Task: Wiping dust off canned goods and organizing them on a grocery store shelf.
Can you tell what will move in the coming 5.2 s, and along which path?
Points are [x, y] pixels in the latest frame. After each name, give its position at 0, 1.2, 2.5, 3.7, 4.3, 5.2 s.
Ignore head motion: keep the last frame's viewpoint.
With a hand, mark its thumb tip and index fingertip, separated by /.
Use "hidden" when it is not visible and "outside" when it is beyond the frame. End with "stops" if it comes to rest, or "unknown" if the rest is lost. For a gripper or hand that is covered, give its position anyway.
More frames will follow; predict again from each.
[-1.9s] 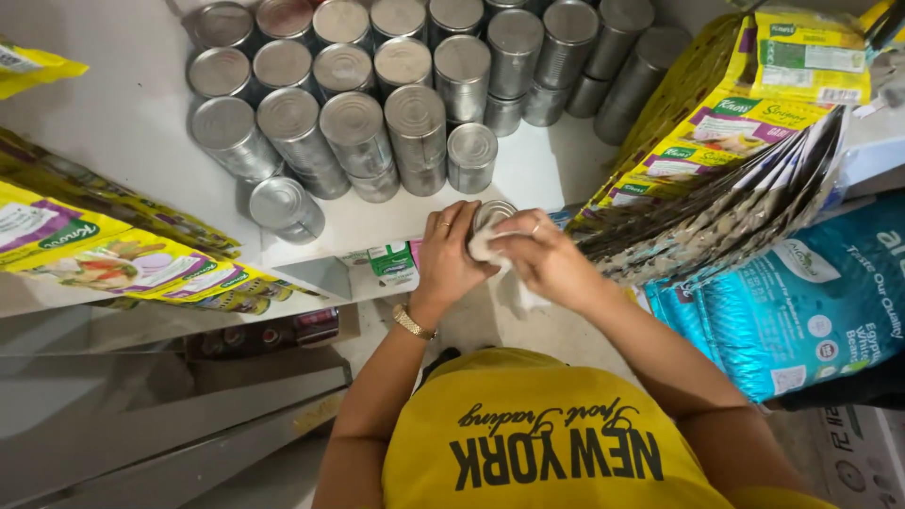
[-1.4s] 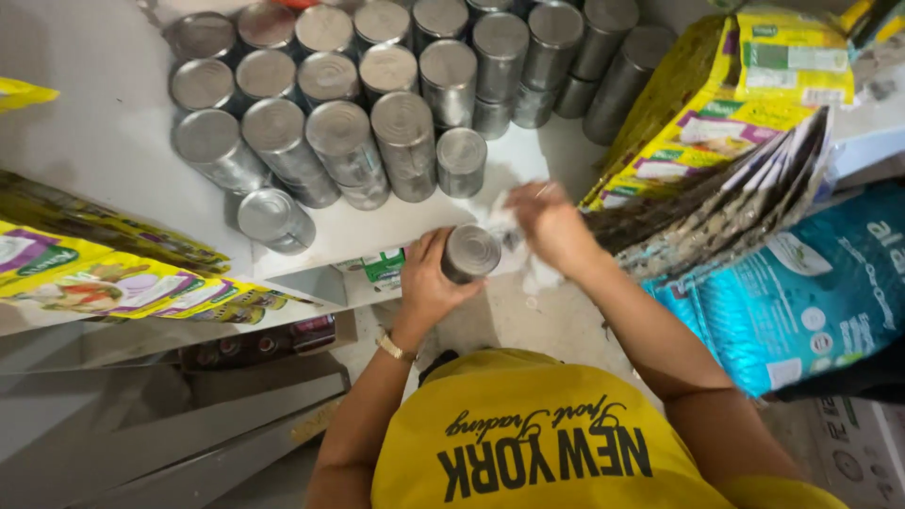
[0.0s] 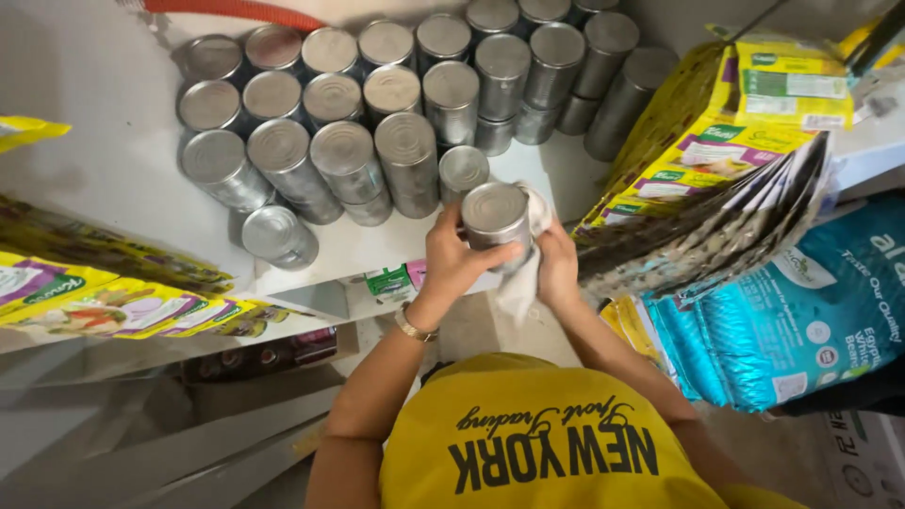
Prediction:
white cleaning cloth: [526, 262] [506, 234] [503, 225] [562, 246] [492, 271] [514, 247]
unlabeled silver tin can: [496, 223] [473, 139] hidden [462, 151] stops
unlabeled silver tin can: [501, 73] [501, 73] [501, 73] [503, 199] [473, 264] [473, 268]
left hand: [516, 249]/[482, 197] [495, 163]/[434, 118] [502, 153]/[451, 63] [515, 234]/[484, 164] [500, 292]/[463, 232] [494, 286]/[453, 233]
right hand: [538, 233]/[523, 204] [513, 218]/[502, 199] [510, 217]/[504, 192] [582, 222]/[567, 202] [517, 275]/[498, 264] [534, 262]/[524, 241]

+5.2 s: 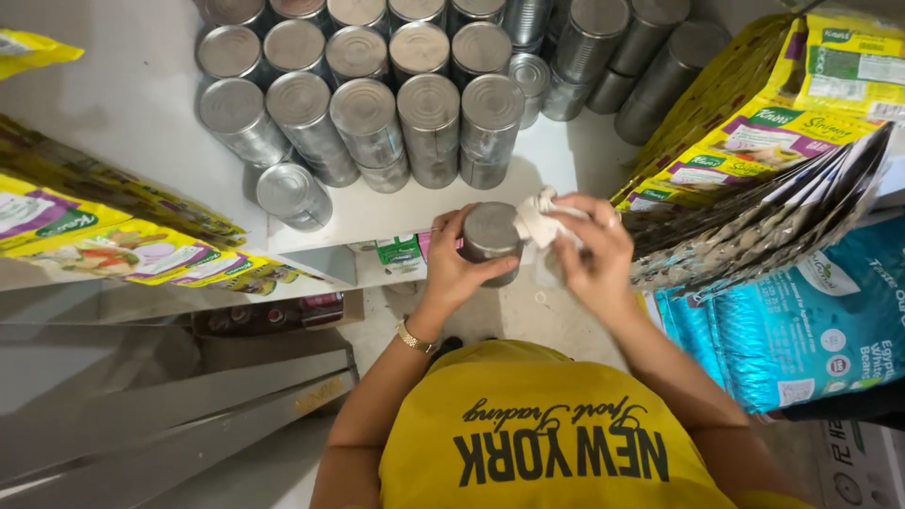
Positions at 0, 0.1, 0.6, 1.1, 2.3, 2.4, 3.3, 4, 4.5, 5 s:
white cleaning cloth: [539, 221] [522, 246] [550, 217] [534, 303] [483, 254] [482, 250] [496, 274] [594, 347] [584, 337] [573, 326]
unlabeled silver tin can: [492, 240] [495, 231] [512, 230] [505, 242] [463, 262] [477, 267] [338, 203] [355, 173] stops
left hand: [513, 260]/[475, 203] [511, 254]/[479, 199] [535, 250]/[492, 197] [506, 247]/[478, 209] [498, 283]/[437, 221] [510, 288]/[453, 223] [385, 209]/[303, 206] [475, 319]/[465, 305] [571, 218]/[566, 165] [688, 167]/[657, 73]
right hand: [558, 238]/[550, 214] [532, 270]/[522, 239] [555, 234]/[555, 199] [544, 253]/[524, 242] [515, 271]/[498, 258] [499, 258]/[488, 248] [505, 271]/[493, 256] [599, 339]/[583, 333] [639, 365]/[647, 362] [591, 318]/[580, 306]

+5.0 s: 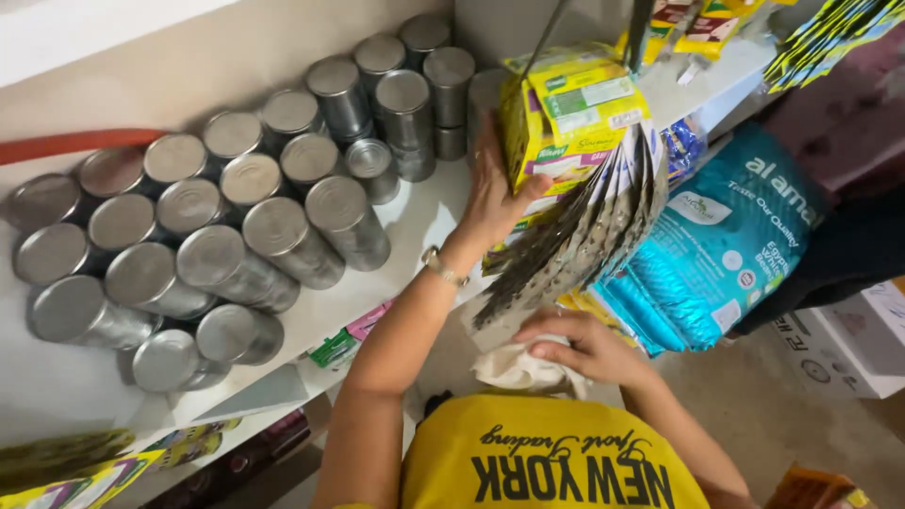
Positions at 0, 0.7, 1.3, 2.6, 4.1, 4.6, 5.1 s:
white cleaning cloth: [523, 368] [502, 256] [521, 241] [438, 300] [452, 360] [423, 319] [431, 249]
unlabeled silver tin can: [489, 96] [489, 96] [492, 71] [442, 344] [419, 359] [436, 354] [399, 393]
left hand: [552, 185]/[489, 111] [499, 119]/[451, 88] [506, 90]/[452, 74] [465, 338]/[402, 310] [444, 362]/[390, 323] [441, 346]/[416, 319] [402, 405]/[385, 372]
right hand: [535, 353]/[521, 343] [514, 246]/[531, 183] [522, 244]/[527, 180] [470, 297]/[451, 287] [460, 366]/[446, 363] [436, 302]/[412, 292] [396, 206]/[387, 184]

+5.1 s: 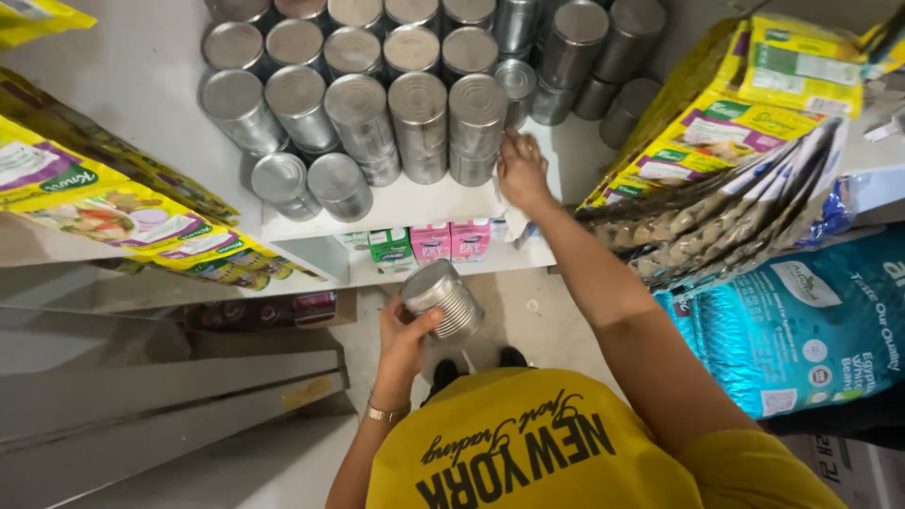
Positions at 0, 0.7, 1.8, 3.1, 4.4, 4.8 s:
white cleaning cloth: [512, 209] [543, 168] [544, 231] [541, 213] [489, 234] [497, 228]
unlabeled silver tin can: [443, 300] [440, 278] [547, 60] [519, 42] stops
unlabeled silver tin can: [574, 41] [574, 41] [574, 41] [570, 40] [469, 248] [481, 258]
left hand: [437, 313]/[432, 285] [440, 293]/[434, 261] [548, 92]/[538, 24] [581, 66]/[550, 18] [496, 274]/[459, 221] [503, 281]/[471, 227]
right hand: [501, 157]/[502, 134] [550, 162]/[540, 147] [555, 200]/[542, 196] [557, 194]/[542, 190] [482, 266]/[474, 230] [502, 257]/[487, 231]

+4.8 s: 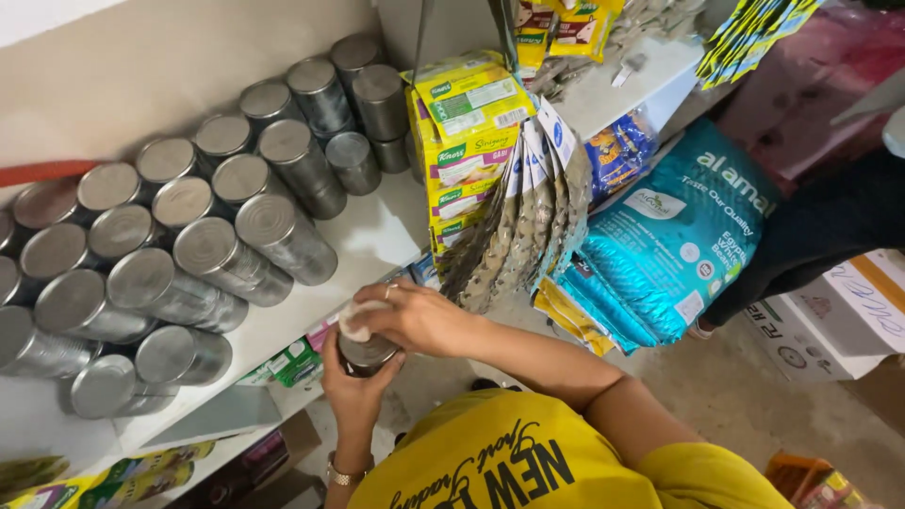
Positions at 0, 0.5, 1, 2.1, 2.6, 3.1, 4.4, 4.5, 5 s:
white cleaning cloth: [362, 318] [365, 323] [377, 292] [348, 327] [336, 321] [338, 300] [337, 338] [327, 357] [358, 322]
unlabeled silver tin can: [365, 349] [357, 345] [351, 331] [366, 354] [353, 345] [353, 338] [339, 374] [348, 380] [337, 374]
left hand: [399, 356]/[347, 320] [394, 351]/[336, 316] [390, 336]/[323, 307] [408, 350]/[340, 322] [394, 342]/[329, 315] [397, 343]/[327, 312] [392, 370]/[324, 338] [393, 366]/[329, 335] [370, 355]/[323, 330]
right hand: [381, 341]/[352, 326] [384, 347]/[358, 330] [389, 315]/[365, 302] [355, 346]/[342, 337] [343, 345]/[328, 329] [353, 321]/[339, 315] [358, 353]/[339, 354] [347, 368]/[329, 369] [360, 346]/[343, 322]

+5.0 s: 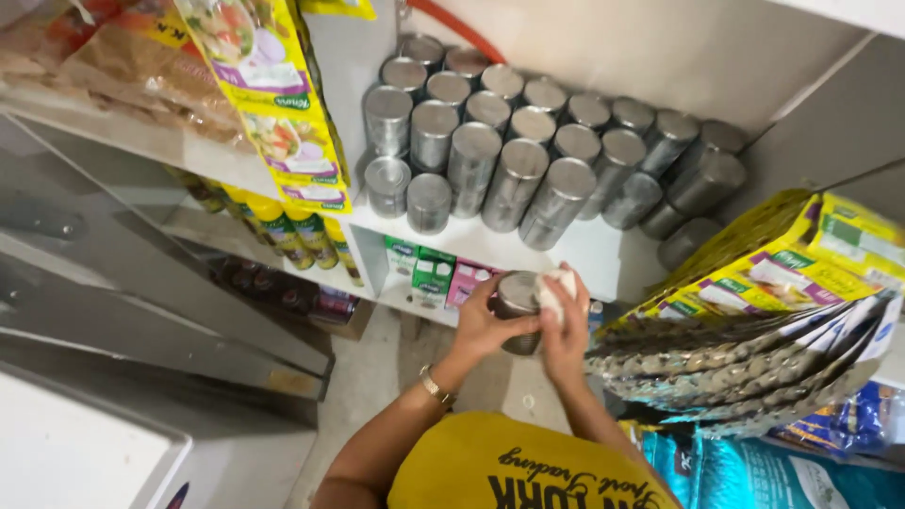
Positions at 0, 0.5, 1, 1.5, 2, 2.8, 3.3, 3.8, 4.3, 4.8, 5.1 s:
white cleaning cloth: [557, 293] [568, 305] [535, 378] [552, 358] [561, 354] [591, 355] [578, 350] [569, 350] [570, 349] [571, 348] [563, 346]
unlabeled silver tin can: [428, 202] [428, 202] [428, 202] [428, 202] [428, 202] [428, 202] [428, 202] [428, 209] [412, 67] stops
unlabeled silver tin can: [519, 307] [542, 316] [529, 292] [528, 268] [529, 142] [434, 28] stops
left hand: [536, 320]/[514, 275] [560, 342]/[531, 285] [541, 312]/[498, 265] [532, 294]/[495, 249] [543, 184]/[485, 125] [454, 57]/[409, 30] [454, 216]/[419, 171] [449, 234]/[424, 181] [436, 80]/[392, 22] [446, 93]/[395, 41] [408, 187]/[365, 156]
right hand: [544, 307]/[545, 283] [592, 303]/[572, 282] [553, 331]/[526, 322] [558, 312]/[549, 305] [563, 327]/[555, 320] [601, 327]/[592, 323] [588, 319]/[577, 313] [580, 316]/[568, 309] [582, 315]/[573, 310] [583, 314]/[572, 309] [575, 312]/[565, 307]

